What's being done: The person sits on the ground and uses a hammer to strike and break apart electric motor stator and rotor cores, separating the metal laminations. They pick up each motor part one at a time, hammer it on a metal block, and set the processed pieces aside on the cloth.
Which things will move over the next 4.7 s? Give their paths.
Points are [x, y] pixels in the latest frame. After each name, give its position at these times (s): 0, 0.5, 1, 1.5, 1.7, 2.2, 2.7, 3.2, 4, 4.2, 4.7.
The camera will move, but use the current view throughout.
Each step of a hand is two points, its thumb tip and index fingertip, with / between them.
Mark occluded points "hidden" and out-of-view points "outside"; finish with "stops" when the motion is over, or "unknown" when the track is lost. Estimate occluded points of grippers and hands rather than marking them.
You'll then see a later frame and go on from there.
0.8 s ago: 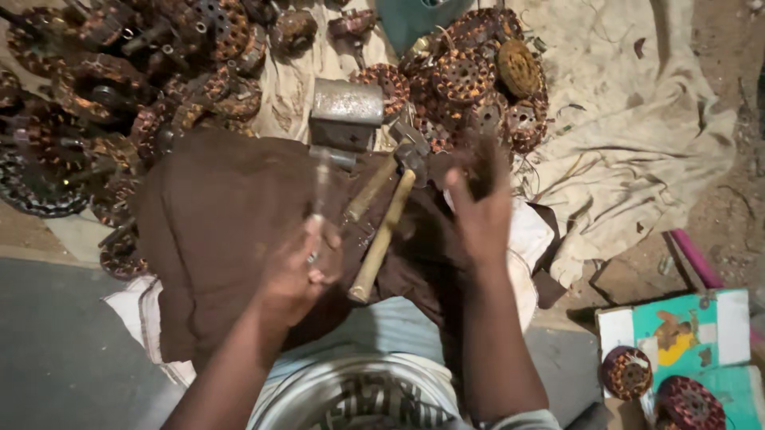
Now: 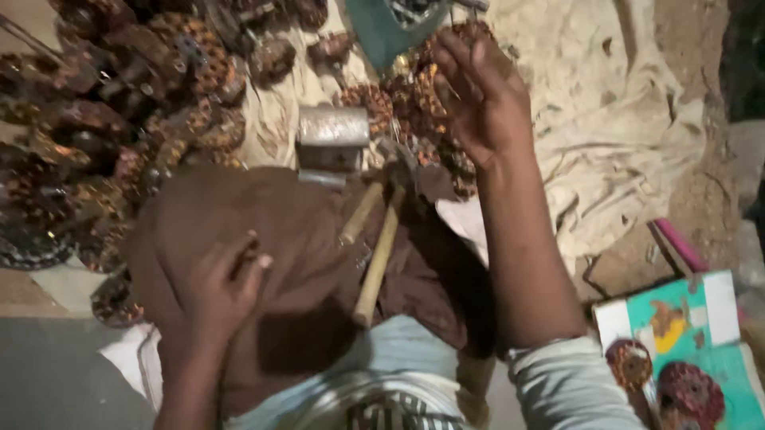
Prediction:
short steel pipe: [323, 179] [317, 173] [382, 134] [343, 118] [338, 114] [338, 114] [338, 114] [338, 114] [338, 114] [338, 114] hidden
copper-wound stator with shaft: hidden [138, 50] [138, 50] [138, 50] [138, 50] [142, 50] [159, 62] [240, 131] [199, 156] [253, 146] [355, 110]
left hand: [266, 255]/[252, 235] [287, 251]/[267, 230] [281, 250]/[261, 242] [280, 247]/[258, 242] [284, 245]/[256, 238] [190, 68]/[165, 64] [207, 95]/[202, 102] [225, 118]/[191, 125] [173, 163]/[244, 129] [192, 151]/[244, 100] [339, 94]/[329, 59]
right hand: [470, 68]/[468, 51] [329, 186]/[331, 170] [367, 167]/[377, 141] [338, 146]/[354, 101] [376, 182]/[396, 132] [465, 246]/[489, 220] [465, 242]/[475, 230] stops

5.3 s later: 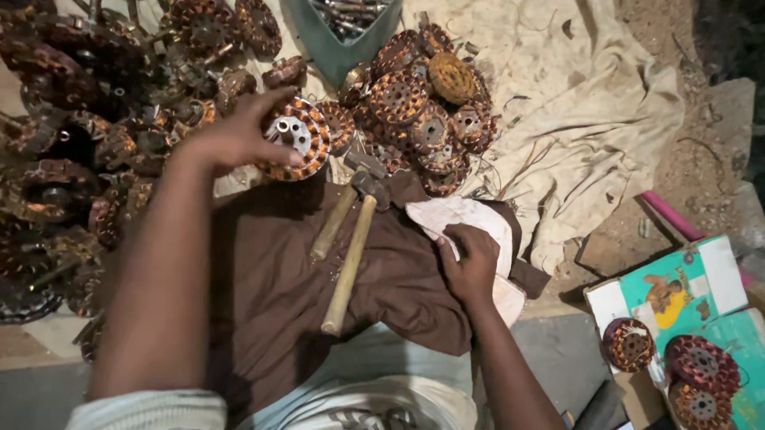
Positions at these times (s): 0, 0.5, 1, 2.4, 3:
copper-wound stator with shaft: [290, 140] [295, 125] stops
long wooden-handled hammer: [355, 248] [355, 248] [355, 248] [430, 237] [407, 191]
left hand: [303, 163]/[290, 90] [303, 137]/[287, 85] [272, 102]/[274, 77] [287, 79]/[277, 91] [287, 79]/[278, 102]
right hand: [441, 240]/[448, 232] [440, 239]/[448, 232] [441, 241]/[448, 231] [392, 188]/[387, 166] [336, 98]/[356, 48]

